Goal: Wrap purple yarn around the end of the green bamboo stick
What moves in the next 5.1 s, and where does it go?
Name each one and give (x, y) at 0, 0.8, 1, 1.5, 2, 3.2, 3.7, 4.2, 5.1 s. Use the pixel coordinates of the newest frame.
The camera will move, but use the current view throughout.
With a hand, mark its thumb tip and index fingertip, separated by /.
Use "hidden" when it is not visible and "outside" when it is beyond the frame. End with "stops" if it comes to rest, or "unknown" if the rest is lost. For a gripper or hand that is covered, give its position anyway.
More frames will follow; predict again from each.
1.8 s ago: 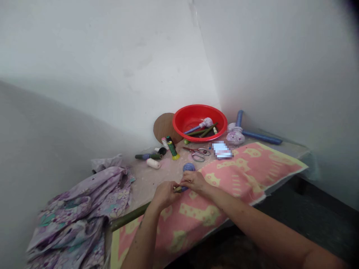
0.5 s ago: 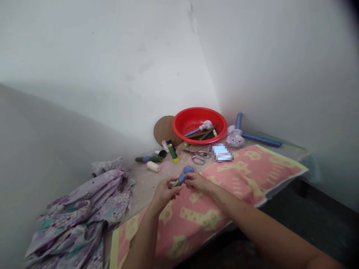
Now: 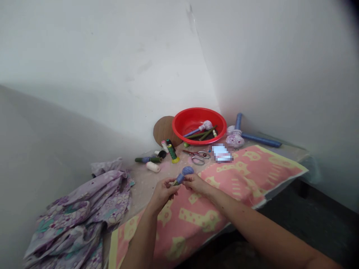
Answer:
green bamboo stick with yarn-wrapped tip: (173, 185) (173, 187) (173, 188) (147, 219) (148, 210) (174, 190) (173, 185) (174, 185) (147, 216)
left hand: (180, 186)/(180, 181) (180, 189)/(180, 184) (181, 189)/(180, 184) (178, 191)/(176, 188) (181, 194)/(179, 192) (181, 193)/(180, 185) (178, 188)/(178, 182) (179, 189)/(179, 183) (179, 194)/(178, 190)
right hand: (181, 183)/(183, 187) (184, 189)/(181, 191) (184, 188)/(180, 189) (184, 189)/(182, 189) (181, 189)/(182, 189) (181, 183)/(185, 185) (181, 188)/(179, 190) (182, 189)/(180, 192) (183, 191)/(181, 192)

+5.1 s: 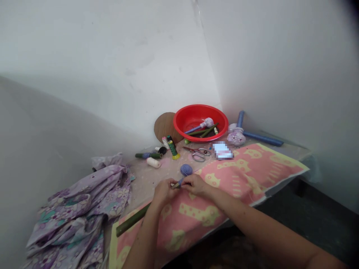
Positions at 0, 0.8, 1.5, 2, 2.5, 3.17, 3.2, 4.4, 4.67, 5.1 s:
green bamboo stick with yarn-wrapped tip: (147, 209) (147, 207) (176, 185) (174, 180) (174, 180) (139, 227) (139, 226) (145, 214) stops
left hand: (180, 189)/(178, 185) (181, 198)/(181, 196) (184, 188)/(182, 184) (180, 183)/(178, 177) (179, 183)/(177, 178) (178, 186)/(176, 181) (178, 186)/(176, 181) (176, 189)/(174, 190) (178, 197)/(179, 193) (181, 201)/(183, 197)

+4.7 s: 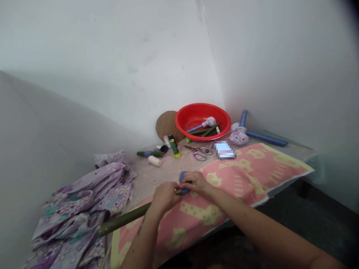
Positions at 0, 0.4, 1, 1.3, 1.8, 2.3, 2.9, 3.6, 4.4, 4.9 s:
green bamboo stick with yarn-wrapped tip: (146, 209) (147, 209) (147, 212) (144, 219) (145, 198) (79, 213) (104, 211) (123, 208) (146, 203) (148, 203)
ball of purple yarn: (183, 176) (183, 176) (183, 176) (183, 176) (186, 161) (200, 160) (198, 157) (197, 154) stops
left hand: (179, 195)/(180, 192) (182, 199)/(184, 196) (187, 195)/(185, 189) (185, 188)/(184, 181) (159, 180)/(155, 171) (75, 187)/(70, 184) (112, 182)/(110, 178) (133, 182)/(134, 177) (155, 179)/(157, 177) (156, 182)/(157, 180)
right hand: (181, 186)/(181, 187) (183, 186)/(184, 188) (186, 183)/(186, 184) (185, 180)/(186, 184) (183, 180)/(182, 180) (184, 172)/(184, 173) (206, 158)/(203, 153) (201, 149)/(198, 151) (181, 135)/(180, 135) (186, 155)/(180, 154)

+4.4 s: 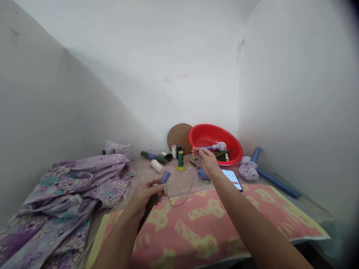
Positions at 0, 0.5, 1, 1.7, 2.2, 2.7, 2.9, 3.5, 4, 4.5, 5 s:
green bamboo stick with yarn-wrapped tip: (150, 206) (149, 207) (156, 207) (154, 205) (168, 195) (128, 226) (135, 223) (138, 221) (142, 219) stops
left hand: (165, 185)/(165, 183) (162, 188)/(163, 187) (169, 192)/(171, 189) (169, 195)/(170, 191) (174, 200)/(174, 194) (174, 203)/(173, 197) (174, 204)/(173, 199) (176, 206)/(174, 203) (176, 211)/(177, 207) (179, 215)/(180, 213) (178, 211)/(179, 205)
right hand: (199, 150)/(197, 150) (194, 171)/(189, 167) unknown

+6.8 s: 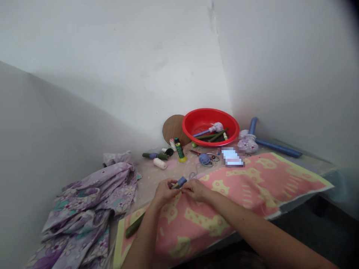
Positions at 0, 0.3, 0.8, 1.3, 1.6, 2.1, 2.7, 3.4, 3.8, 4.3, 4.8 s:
green bamboo stick with yarn-wrapped tip: (143, 217) (149, 213) (151, 212) (152, 212) (153, 212) (153, 211) (146, 214) (143, 214) (147, 210) (150, 206) (151, 207)
left hand: (180, 190)/(178, 184) (181, 192)/(180, 188) (182, 194)/(181, 189) (181, 197)/(182, 192) (182, 201)/(183, 196) (183, 200)/(185, 194) (180, 189)/(181, 183) (179, 187)/(179, 180) (178, 188)/(179, 182) (179, 190)/(180, 187) (182, 196)/(183, 192)

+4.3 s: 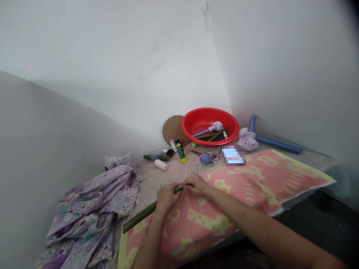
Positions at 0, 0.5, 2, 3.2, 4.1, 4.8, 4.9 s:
green bamboo stick with yarn-wrapped tip: (153, 208) (154, 209) (145, 220) (173, 188) (147, 224) (159, 215) (159, 215)
left hand: (181, 190)/(181, 187) (184, 196)/(184, 192) (185, 189)/(184, 182) (183, 188)/(185, 183) (189, 194)/(191, 191) (188, 197)/(189, 191) (189, 197)/(189, 192)

